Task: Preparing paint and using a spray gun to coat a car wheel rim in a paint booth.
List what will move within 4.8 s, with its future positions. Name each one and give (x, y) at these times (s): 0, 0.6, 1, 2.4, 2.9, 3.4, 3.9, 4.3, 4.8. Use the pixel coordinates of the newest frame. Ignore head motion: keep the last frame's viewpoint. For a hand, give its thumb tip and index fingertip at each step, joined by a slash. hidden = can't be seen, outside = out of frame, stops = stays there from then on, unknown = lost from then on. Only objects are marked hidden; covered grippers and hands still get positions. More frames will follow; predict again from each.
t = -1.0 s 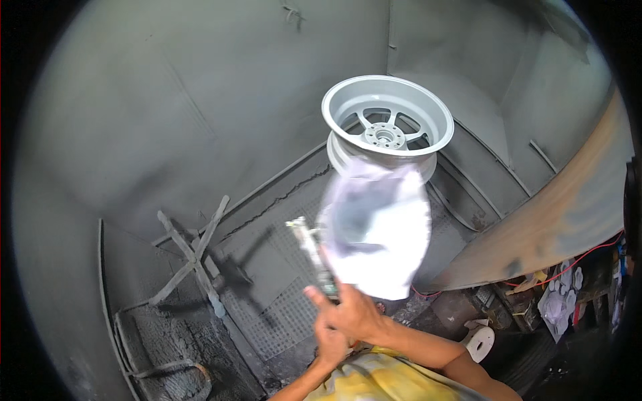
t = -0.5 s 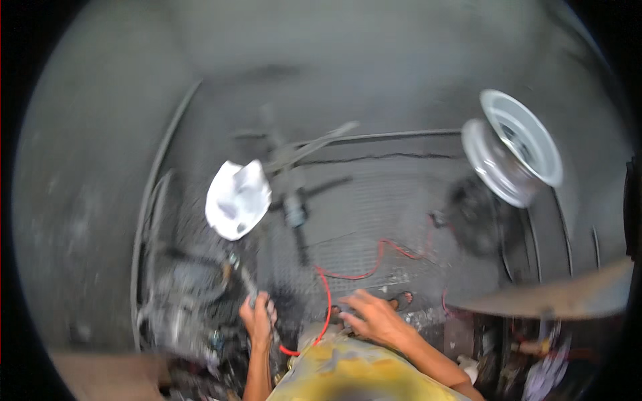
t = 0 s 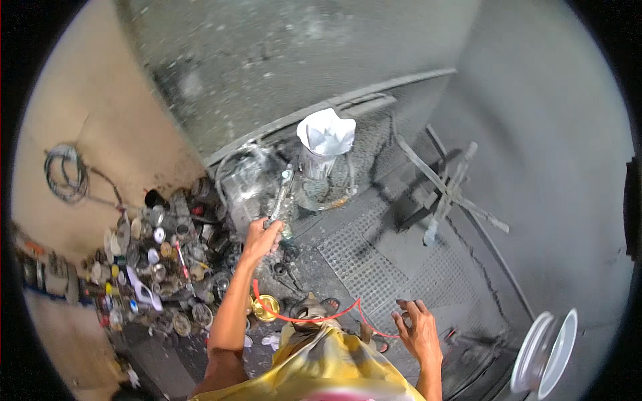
spray gun with paper-lined paint cup: (314, 165) (265, 170) (263, 175) (320, 182) hidden hidden hidden hidden hidden
red air hose: (331, 317) (301, 304) (300, 295) (370, 323) (431, 349) (431, 349) hidden hidden hidden
left hand: (282, 224)/(281, 230) (248, 214)/(247, 220) (245, 203)/(242, 212) (309, 295)/(306, 301) (456, 353)/(447, 355) (522, 385)/outside (534, 387)/(534, 399) (536, 385)/(539, 389) (536, 382)/(537, 388)
right hand: (395, 316)/(400, 304) (358, 308)/(358, 295) (354, 307)/(352, 293) (420, 350)/(426, 346) (491, 394)/(494, 391) (565, 385)/(566, 385) (579, 337)/(572, 346) (579, 329)/(568, 344) (580, 328)/(569, 338)

